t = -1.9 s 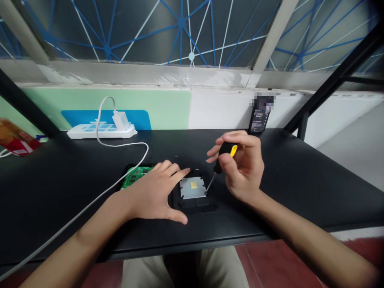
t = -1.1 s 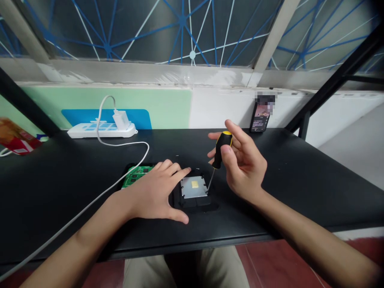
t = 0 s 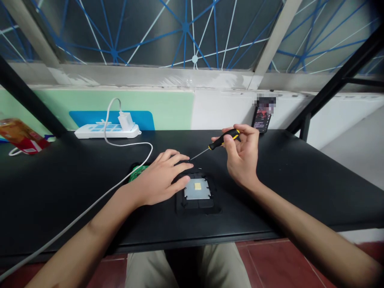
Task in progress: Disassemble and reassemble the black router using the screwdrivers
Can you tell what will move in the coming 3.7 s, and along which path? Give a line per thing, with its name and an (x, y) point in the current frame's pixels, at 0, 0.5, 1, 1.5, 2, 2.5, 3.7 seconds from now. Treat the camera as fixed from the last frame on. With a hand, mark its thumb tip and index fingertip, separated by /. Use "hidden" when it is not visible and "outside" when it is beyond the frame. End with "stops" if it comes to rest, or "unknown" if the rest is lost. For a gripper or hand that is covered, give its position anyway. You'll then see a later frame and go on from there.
black and yellow screwdriver: (217, 143) (217, 144) (223, 143) (220, 152) (214, 158) (211, 161) (193, 155)
black plastic router cover: (198, 194) (198, 194) (198, 194) (197, 195) (205, 196) (205, 196) (203, 203)
left hand: (188, 178)/(194, 168) (192, 180)/(194, 167) (191, 179)/(190, 165) (194, 218)/(191, 174) (201, 226)/(197, 177) (202, 226)/(197, 177) (197, 224)/(201, 175)
right hand: (226, 137)/(235, 129) (226, 137)/(235, 131) (233, 135)/(244, 126) (225, 141)/(235, 131) (218, 150)/(231, 134) (213, 154)/(225, 137) (189, 163)/(192, 146)

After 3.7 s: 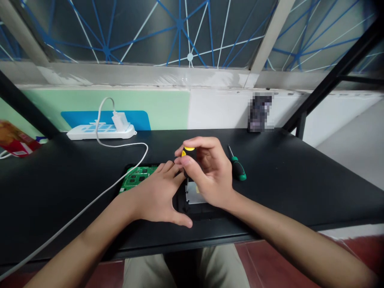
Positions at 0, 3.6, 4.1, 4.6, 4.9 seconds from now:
black and yellow screwdriver: (187, 155) (193, 167) (193, 159) (194, 160) (196, 161)
right hand: (183, 163)/(186, 146) (200, 163)/(190, 145) (188, 166)/(190, 147) (184, 165)/(186, 146) (198, 160)/(190, 138)

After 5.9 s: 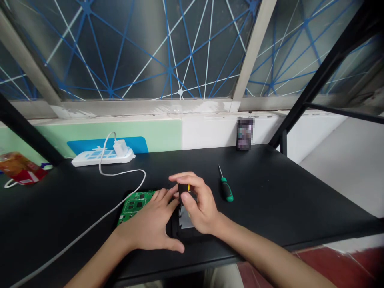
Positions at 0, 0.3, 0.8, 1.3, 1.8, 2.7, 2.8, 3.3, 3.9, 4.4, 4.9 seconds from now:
right hand: (183, 196)/(177, 181) (175, 194)/(179, 181) (176, 195)/(180, 182) (183, 192)/(180, 178) (179, 192)/(178, 177) (187, 193)/(181, 178) (180, 197)/(181, 180) (185, 193)/(180, 178) (180, 196)/(179, 177) (186, 192)/(181, 175) (192, 188)/(183, 176)

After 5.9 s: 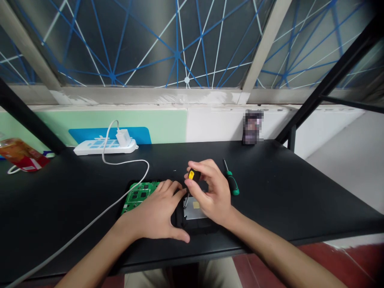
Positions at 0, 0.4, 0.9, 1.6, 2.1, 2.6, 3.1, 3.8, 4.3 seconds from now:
black and yellow screwdriver: (193, 178) (193, 183) (191, 182) (190, 184) (195, 175) (206, 162) (202, 164) (210, 163) (212, 162)
left hand: (193, 242)/(192, 195) (192, 242)/(192, 194) (192, 243)/(192, 193) (193, 241)/(191, 195) (194, 242)/(189, 192) (189, 247)/(186, 193) (194, 224)/(191, 188) (191, 210)/(186, 187) (189, 208)/(185, 186)
right hand: (189, 182)/(188, 165) (186, 187)/(189, 170) (187, 186)/(189, 169) (186, 187)/(189, 171) (197, 175)/(199, 157) (213, 153)/(218, 142) (208, 156)/(213, 145) (215, 151)/(218, 139) (207, 159)/(208, 152)

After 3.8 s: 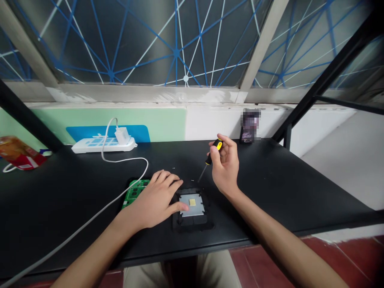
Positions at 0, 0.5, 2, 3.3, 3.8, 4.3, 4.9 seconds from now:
notched silver metal plate: (191, 205) (191, 205) (189, 199) (192, 186) (189, 187) (188, 184) (187, 183)
left hand: (190, 206)/(186, 183) (188, 204)/(184, 183) (187, 234)/(185, 183) (189, 214)/(184, 173) (183, 195)/(185, 177) (183, 193)/(184, 173) (182, 191)/(183, 173)
right hand: (213, 148)/(216, 136) (206, 157)/(207, 149) (191, 222)/(192, 192) (196, 198)/(195, 176) (192, 197)/(192, 176) (193, 200)/(192, 169) (193, 195)/(191, 170)

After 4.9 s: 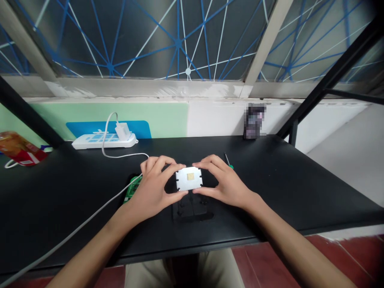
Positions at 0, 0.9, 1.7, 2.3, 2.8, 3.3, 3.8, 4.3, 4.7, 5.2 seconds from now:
notched silver metal plate: (189, 179) (187, 181) (193, 188) (188, 182) (186, 177) (186, 177) (187, 176) (187, 176) (186, 182) (182, 173)
left hand: (184, 187)/(185, 169) (182, 188)/(184, 169) (196, 206)/(194, 173) (189, 193)/(191, 170) (182, 186)/(180, 167) (181, 185)/(179, 168) (182, 185)/(180, 166) (181, 186)/(180, 167) (183, 190)/(183, 172) (184, 181)/(181, 163)
right hand: (196, 191)/(193, 166) (191, 197)/(191, 170) (186, 208)/(186, 171) (191, 190)/(190, 170) (194, 185)/(193, 165) (194, 187)/(193, 166) (194, 188)/(193, 167) (194, 189)/(193, 167) (192, 194)/(189, 172) (191, 188)/(190, 163)

